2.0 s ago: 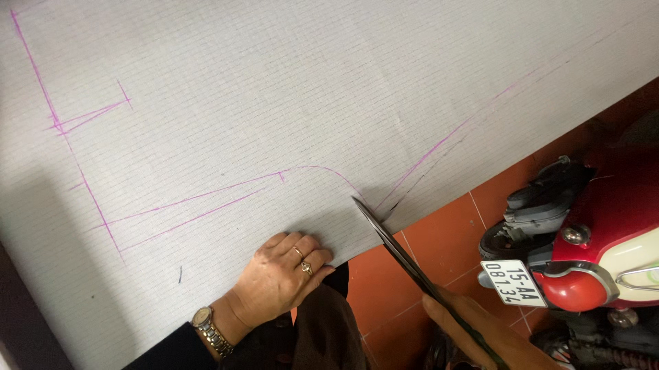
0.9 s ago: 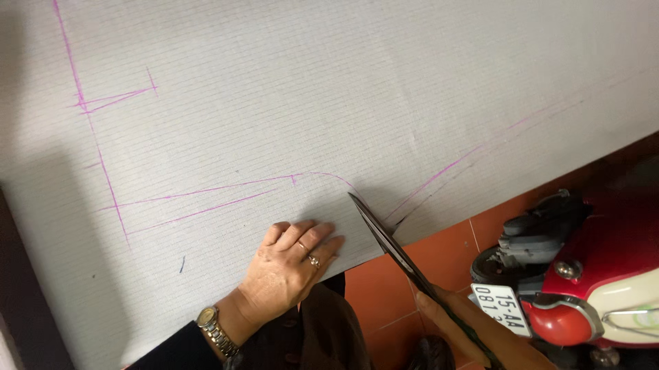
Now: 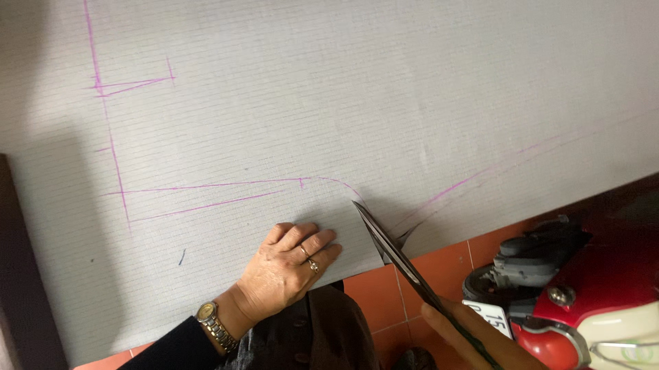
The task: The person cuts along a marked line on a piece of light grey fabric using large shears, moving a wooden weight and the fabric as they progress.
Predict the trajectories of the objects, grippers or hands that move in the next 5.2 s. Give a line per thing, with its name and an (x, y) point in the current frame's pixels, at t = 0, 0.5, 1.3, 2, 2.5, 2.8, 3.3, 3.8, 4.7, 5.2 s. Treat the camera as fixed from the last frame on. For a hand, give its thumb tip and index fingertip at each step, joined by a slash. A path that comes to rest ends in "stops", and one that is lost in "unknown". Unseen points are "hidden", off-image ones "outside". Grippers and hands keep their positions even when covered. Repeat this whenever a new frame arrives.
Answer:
large green-handled shears: (420, 286) (419, 266) (426, 244) (439, 235) (427, 219) (437, 210) (428, 196) (427, 189) (415, 178) (393, 178)
left hand: (326, 259)/(338, 247) (324, 257)/(338, 245) (326, 256)/(338, 247) (330, 265)/(340, 251) (329, 263)/(335, 252) (334, 265)/(338, 253) (330, 261)/(331, 255) (327, 262)/(333, 256) (325, 265)/(328, 259) (324, 266)/(324, 263)
right hand: (447, 363)/(426, 307) (456, 345)/(422, 292) (478, 318)/(442, 269) (508, 300)/(460, 256) (501, 283)/(452, 235) (454, 231)/(483, 233) (438, 214)/(463, 215) (436, 203)/(469, 194) (428, 192)/(454, 180) (399, 193)/(430, 187)

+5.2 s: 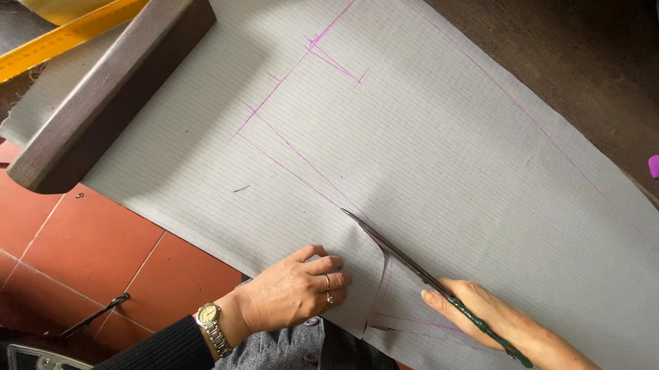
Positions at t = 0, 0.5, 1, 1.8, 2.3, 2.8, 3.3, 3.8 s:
large green-handled shears: (428, 280) (423, 273) (415, 265) (393, 249) (384, 243) (373, 233) (352, 215) (342, 211)
left hand: (341, 295)/(339, 291) (285, 254)/(279, 220) (268, 252)/(256, 210) (266, 250)/(252, 208) (247, 246)/(236, 200) (244, 245)/(232, 200) (245, 243)/(228, 198) (232, 232)/(222, 196)
right hand: (426, 294)/(449, 312) (424, 291)/(427, 303) (410, 280)/(443, 290) (391, 263)/(419, 275) (385, 262)/(378, 248) (369, 248)/(401, 258) (345, 228)/(372, 242) (336, 228)/(367, 232)

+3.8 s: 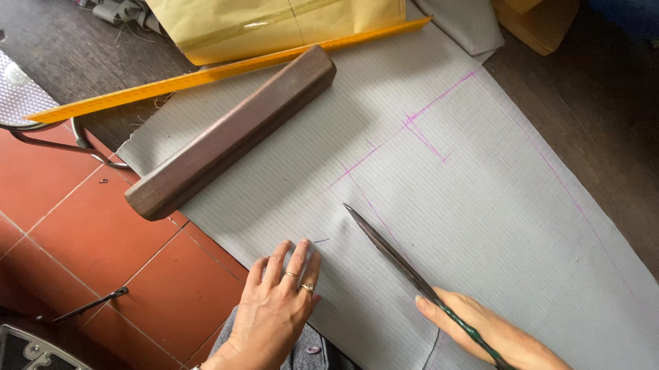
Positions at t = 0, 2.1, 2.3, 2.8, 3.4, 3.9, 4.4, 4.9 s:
large green-handled shears: (422, 286) hidden hidden outside outside outside outside outside
long dark wooden weight: (232, 134) (556, 103) (572, 106) (568, 116) stops
left hand: (314, 285)/(313, 251) (519, 121)/(562, 82) (544, 120)/(585, 85) outside/(424, 349) outside outside outside outside

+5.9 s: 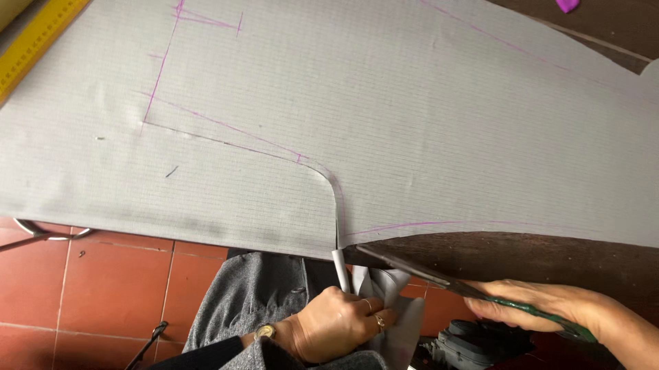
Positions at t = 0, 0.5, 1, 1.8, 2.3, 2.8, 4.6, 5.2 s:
large green-handled shears: (458, 287) (440, 274) (440, 269) (442, 270) (457, 281) (442, 280) (446, 272) (426, 231)
narrow grey fabric offcut: (386, 298) (381, 297) (367, 292) (365, 291) (364, 299) (348, 307) outside outside
pink tailor's chalk: hidden hidden hidden (458, 275) (467, 291) (450, 289) hidden (402, 231)
left hand: (375, 322)/(390, 316) (370, 321)/(376, 318) (365, 319)/(374, 320) (362, 327)/(359, 330) (357, 323)/(354, 328) (333, 320)/(343, 324) (247, 157)/(239, 119) (122, 210)/(113, 183)
right hand: (473, 309)/(458, 308) (447, 291)/(454, 296) (446, 284)/(443, 267) (446, 285)/(472, 277) (459, 303)/(481, 303) (442, 296)/(468, 301) (429, 292)/(431, 286) (405, 236)/(402, 244)

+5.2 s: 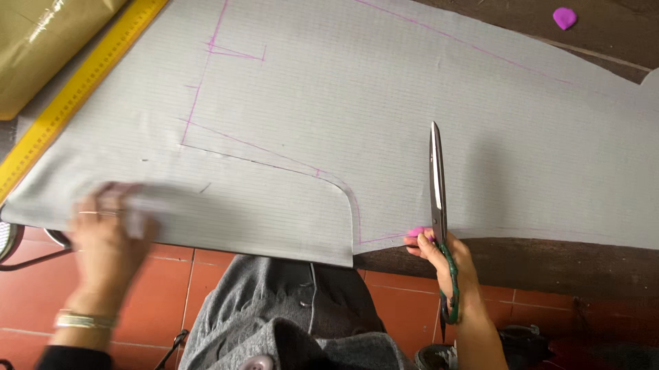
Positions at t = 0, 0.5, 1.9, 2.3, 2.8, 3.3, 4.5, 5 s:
large green-handled shears: (441, 231) (422, 230) (209, 261) (179, 254) (125, 191) (110, 174) (133, 182) (140, 192)
light grey fabric with pink markings: (355, 123) (355, 123) (341, 92) (309, 85) stops
pink tailor's chalk: (417, 232) (409, 268) (187, 281) (155, 281) hidden hidden hidden hidden
left hand: (156, 220)/(149, 194) (309, 255)/(314, 244) (149, 186)/(158, 192) (102, 174)/(101, 176) (93, 172)/(94, 171) (91, 170)/(89, 170) stops
right hand: (420, 237)/(417, 245) (402, 241)/(403, 261) (200, 273)/(188, 283) (170, 266)/(160, 272) (54, 245)/(108, 206) (51, 229)/(88, 190) (82, 225)/(114, 195) (120, 199)/(113, 219)

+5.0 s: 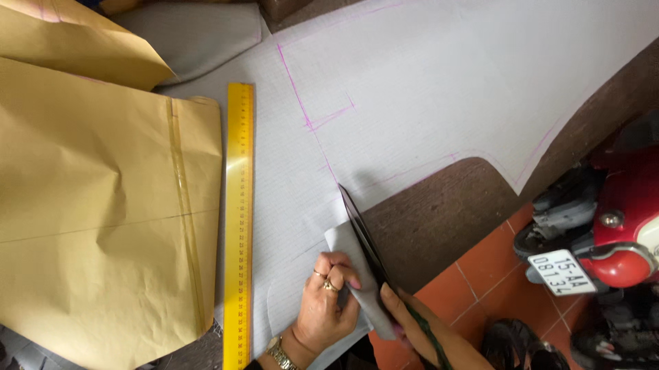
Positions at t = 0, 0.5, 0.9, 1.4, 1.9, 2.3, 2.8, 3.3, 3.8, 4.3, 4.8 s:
large green-handled shears: (380, 275) (378, 275) (376, 278) (375, 275) (367, 258) (366, 251) (368, 255) (356, 226) (357, 229) (350, 209) (348, 210)
light grey fabric with pink markings: (432, 92) (434, 113) (429, 133) (428, 128) (434, 112) (435, 107) (434, 106) (431, 103) (432, 101) (430, 95) (425, 95)
left hand: (348, 286)/(358, 284) (348, 290)/(356, 289) (358, 293)/(353, 294) (353, 292)/(348, 295) (344, 292)/(350, 294) (345, 291)/(350, 293) (346, 290)/(351, 292) (345, 290)/(348, 293) stops
right hand: (383, 291)/(380, 314) (377, 287)/(376, 310) (375, 304)/(367, 290) (381, 299)/(363, 309) (368, 265)/(370, 300) (365, 265)/(371, 299) (371, 268)/(372, 299) (351, 233)/(360, 268) (349, 233)/(360, 268) (347, 212)/(361, 251) (347, 215)/(360, 253)

